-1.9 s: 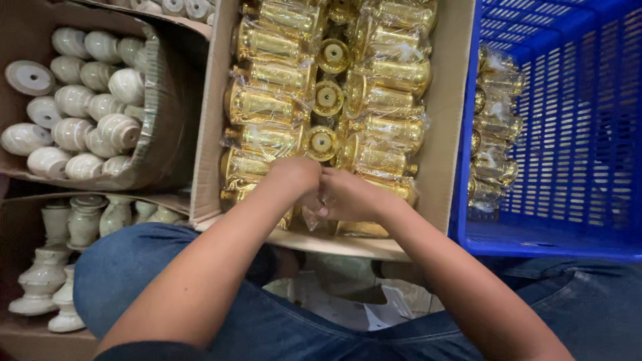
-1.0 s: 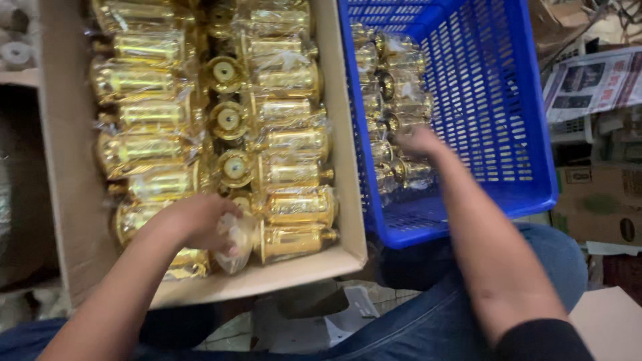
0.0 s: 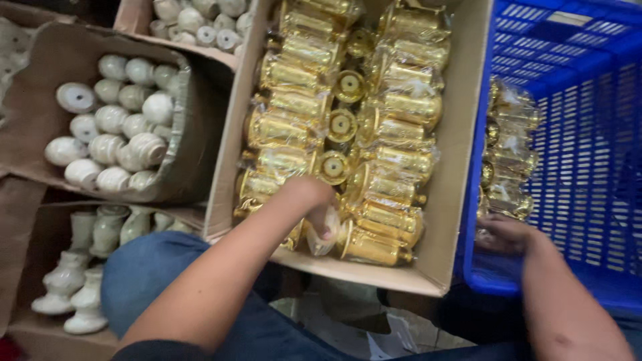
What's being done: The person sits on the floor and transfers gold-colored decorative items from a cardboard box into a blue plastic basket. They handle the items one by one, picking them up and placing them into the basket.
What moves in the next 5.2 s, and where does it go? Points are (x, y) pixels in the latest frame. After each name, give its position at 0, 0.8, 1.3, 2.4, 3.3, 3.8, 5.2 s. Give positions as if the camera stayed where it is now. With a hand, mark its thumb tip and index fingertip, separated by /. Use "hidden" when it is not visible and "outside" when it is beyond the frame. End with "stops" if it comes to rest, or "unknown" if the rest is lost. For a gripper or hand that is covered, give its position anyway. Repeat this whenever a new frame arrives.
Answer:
plastic-wrapped gold ornament: (490, 236) (422, 142) (331, 170) (332, 176) (333, 173) (338, 170) (349, 174)
left hand: (326, 242)/(338, 207) (290, 177)/(292, 181) (305, 165)/(305, 167) (312, 167)/(310, 164) (317, 173)/(313, 156) (341, 165)/(337, 160) (335, 190)/(351, 166)
right hand: (475, 221)/(471, 224) (449, 161)/(455, 123) (322, 169)/(315, 150) (325, 187)/(314, 167) (322, 182)/(319, 165) (330, 182)/(335, 147) (449, 231)/(441, 205)

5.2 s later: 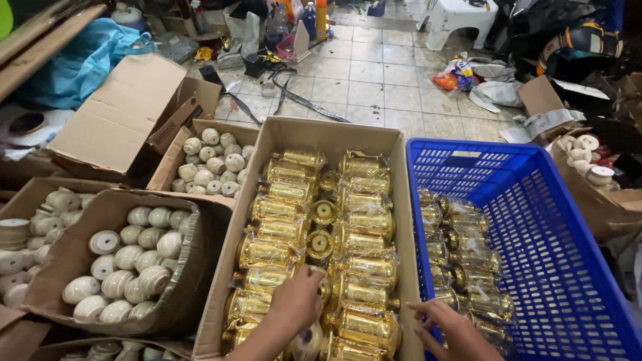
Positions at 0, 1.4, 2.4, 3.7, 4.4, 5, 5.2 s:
plastic-wrapped gold ornament: (321, 286) (322, 285) (323, 283) (323, 273) (319, 277) hidden hidden
plastic-wrapped gold ornament: hidden hidden hidden (457, 322) (516, 216) (362, 201) (326, 211)
left hand: (311, 301)/(323, 279) (325, 289)/(322, 275) (331, 279)/(323, 268) (324, 295)/(320, 271) (314, 292)/(318, 272) (320, 300)/(315, 274) (315, 291)/(315, 272)
right hand: (416, 331)/(404, 306) (415, 338)/(402, 310) (450, 303)/(441, 286) (438, 297)/(448, 315) (538, 234)/(515, 218) (374, 201)/(381, 171) (329, 210)/(356, 193)

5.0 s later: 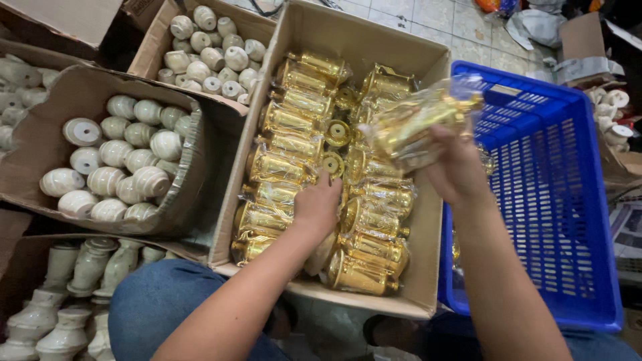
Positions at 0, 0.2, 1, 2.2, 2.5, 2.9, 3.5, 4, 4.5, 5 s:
plastic-wrapped gold ornament: (421, 122) (366, 130) (337, 152) (330, 159) stops
left hand: (335, 221)/(334, 195) (332, 212)/(335, 194) (332, 205)/(336, 187) (339, 222)/(328, 194) (338, 221)/(325, 191) (335, 221)/(326, 193) (339, 217)/(332, 190) (349, 215)/(340, 178) (347, 214)/(336, 177) (337, 171)/(329, 158)
right hand: (431, 125)/(446, 90) (367, 129)/(396, 114) (330, 147)/(348, 126) (323, 154)/(340, 136) (324, 153)/(332, 145) (328, 159)/(336, 143) (332, 161)/(342, 144) (450, 193)/(445, 183) (465, 199)/(461, 196) (431, 200)/(426, 208)

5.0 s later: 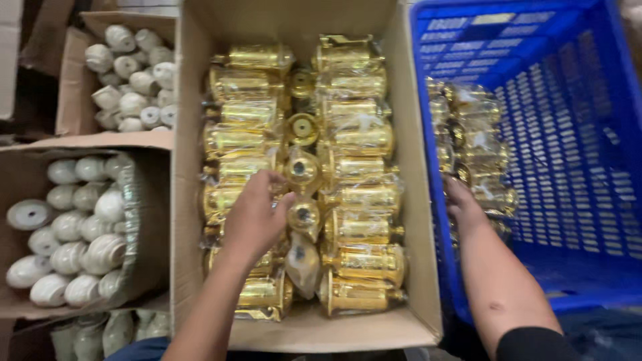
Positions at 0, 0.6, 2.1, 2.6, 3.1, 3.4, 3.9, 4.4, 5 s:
plastic-wrapped gold ornament: hidden (454, 190) (299, 127) (302, 114) (296, 114) (295, 112) (296, 116) (301, 118) (298, 124)
left hand: (294, 199)/(283, 183) (300, 218)/(296, 191) (303, 214)/(299, 183) (307, 210)/(298, 177) stops
right hand: (434, 171)/(431, 180) (461, 182)/(465, 188) (288, 116)/(287, 106) (286, 113)/(289, 106) (288, 104)/(285, 93) (286, 105)/(287, 91) (294, 96)/(294, 85) (298, 98)/(299, 88) (294, 112)/(292, 109)

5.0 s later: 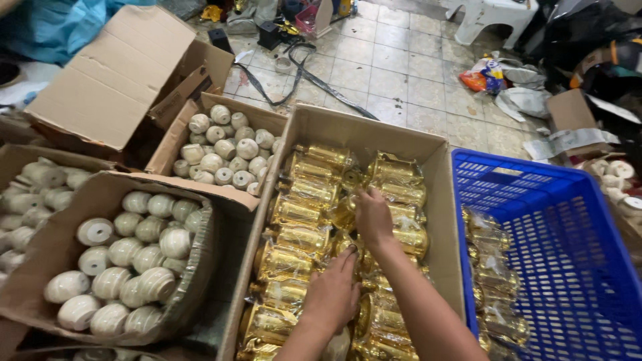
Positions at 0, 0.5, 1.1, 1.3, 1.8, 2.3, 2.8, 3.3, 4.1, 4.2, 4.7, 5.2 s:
plastic-wrapped gold ornament: hidden hidden hidden hidden hidden hidden hidden hidden (456, 265) (458, 264) (504, 264) (513, 345)
left hand: (360, 288)/(356, 255) (360, 291)/(357, 258) (358, 289)/(357, 258) (358, 289)/(357, 260) (364, 292)/(337, 284) (361, 294)/(336, 280) (358, 285)/(331, 274) (352, 289)/(332, 288) (374, 297)/(371, 282) (377, 293)/(375, 281) (369, 284)/(371, 274) (431, 359)/(423, 334)
right hand: (355, 201)/(352, 198) (335, 222)/(343, 192) (354, 207)/(354, 179) (369, 256)/(344, 221) (355, 250)/(357, 237) (347, 262)/(341, 238) (473, 319)/(466, 286) (588, 305)/(578, 283) (463, 255)/(463, 252) (454, 256)/(466, 261) (519, 255)/(534, 254) (561, 345)/(547, 309)

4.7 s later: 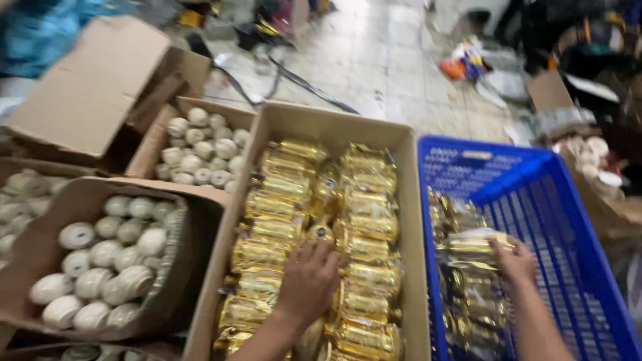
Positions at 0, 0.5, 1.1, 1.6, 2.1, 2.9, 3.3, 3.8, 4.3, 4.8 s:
plastic-wrapped gold ornament: (475, 249) (456, 315) (456, 360) (349, 154) (335, 154) (383, 132) (437, 208) (343, 146) (324, 152) (363, 132)
left hand: (332, 268)/(334, 259) (381, 333)/(375, 310) outside/(394, 306) (352, 167)/(320, 145) (342, 157)/(324, 145) (383, 145)/(367, 117) (407, 206)/(409, 186) (321, 171)/(323, 168) (315, 167)/(318, 163) (315, 166)/(320, 163)
right hand: (488, 239)/(505, 238) (498, 312)/(491, 281) outside (535, 350)/(551, 300) (507, 331)/(510, 287) (504, 319)/(505, 284) (448, 237)/(468, 197) (335, 161)/(342, 137) (313, 149)/(331, 139) (391, 147)/(402, 132)

